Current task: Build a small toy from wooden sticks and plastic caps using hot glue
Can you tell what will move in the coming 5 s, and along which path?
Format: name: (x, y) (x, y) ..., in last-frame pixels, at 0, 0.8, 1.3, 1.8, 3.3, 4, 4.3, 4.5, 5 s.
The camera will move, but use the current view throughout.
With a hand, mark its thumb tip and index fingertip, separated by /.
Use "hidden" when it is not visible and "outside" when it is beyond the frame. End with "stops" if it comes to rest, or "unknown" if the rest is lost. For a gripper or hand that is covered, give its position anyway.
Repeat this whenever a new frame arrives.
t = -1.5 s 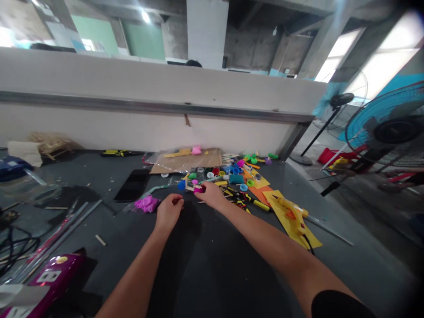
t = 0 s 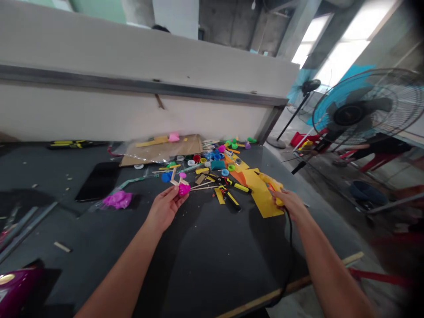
yellow hot glue gun: (273, 186) (206, 193) stops
right hand: (272, 194)/(273, 198) (205, 202)/(204, 199) (203, 202)/(201, 196) (202, 202)/(201, 196) (202, 202)/(203, 196) (202, 203)/(202, 196) stops

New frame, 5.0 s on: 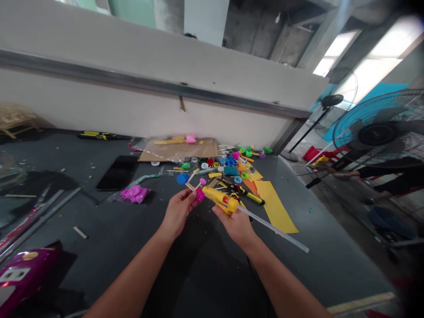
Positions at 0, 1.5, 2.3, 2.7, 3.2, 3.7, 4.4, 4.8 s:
wooden stick toy with blue and pink caps: (191, 186) (175, 178) (177, 179) (182, 182) (182, 185) (180, 185) stops
yellow hot glue gun: (221, 200) (278, 197) (278, 202) stops
left hand: (199, 192)/(200, 189) (180, 184)/(180, 183) (183, 185)/(184, 183) (184, 193)/(187, 192) (184, 196)/(182, 183) stops
right hand: (216, 207)/(214, 203) (281, 204)/(279, 205) (185, 194)/(191, 176) (190, 190)/(192, 182) (189, 195)/(192, 180) (191, 187)/(191, 183) (188, 181)/(188, 181) (189, 181)/(188, 181)

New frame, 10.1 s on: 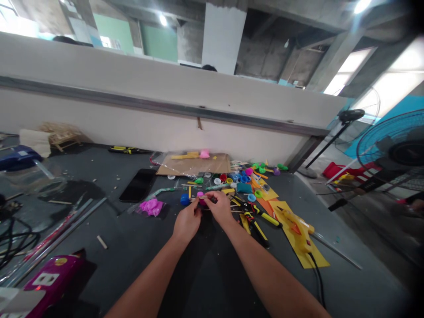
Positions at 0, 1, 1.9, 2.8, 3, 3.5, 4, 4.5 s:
left hand: (198, 208)/(200, 196) (198, 208)/(201, 196) (198, 208)/(200, 195) (198, 213)/(194, 221) (167, 202)/(160, 211) (158, 202)/(156, 204) (154, 209)/(157, 202) (151, 210)/(161, 201)
right hand: (206, 198)/(205, 196) (206, 196)/(205, 196) (207, 195)/(206, 195) (221, 203)/(216, 198) (225, 208)/(219, 199) (190, 230)/(180, 221) (159, 208)/(159, 202) (159, 207)/(163, 203)

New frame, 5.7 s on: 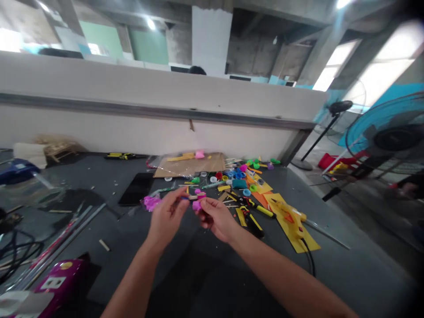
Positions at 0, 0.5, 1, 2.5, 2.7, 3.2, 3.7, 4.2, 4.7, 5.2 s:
small piece of purple clay: (197, 206) (201, 205) (201, 208) (198, 208) (199, 209) (199, 215) (190, 238) (201, 209) stops
left hand: (184, 202)/(185, 189) (202, 207)/(202, 213) (200, 203)/(201, 217) (199, 206)/(198, 214) (198, 207)/(198, 213) (198, 215)/(195, 221) (152, 196)/(152, 189) (201, 205)/(200, 212) (200, 207)/(204, 202) (200, 206)/(204, 212)
right hand: (201, 202)/(199, 207) (205, 200)/(204, 199) (198, 209)/(200, 210) (197, 214)/(196, 206) (197, 211)/(195, 208) (197, 217)/(197, 217) (187, 238)/(182, 239) (197, 211)/(201, 209) (200, 210)/(196, 205) (200, 212)/(199, 210)

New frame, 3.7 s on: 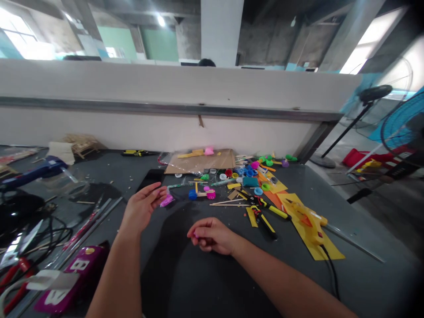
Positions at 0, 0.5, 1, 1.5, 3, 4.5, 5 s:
small piece of purple clay: (197, 235) (209, 206) (206, 206) (207, 208) (208, 208) hidden (194, 211)
left hand: (161, 191)/(162, 185) (209, 202)/(208, 210) (208, 204)/(212, 199) (207, 203)/(211, 209) (206, 201)/(211, 210) (185, 196)/(202, 189) (187, 200)/(197, 199)
right hand: (195, 234)/(190, 235) (204, 208)/(209, 206) (208, 207)/(204, 202) (207, 209)/(207, 207) (206, 211)/(205, 208) (183, 253)/(193, 206) (192, 216)/(192, 211)

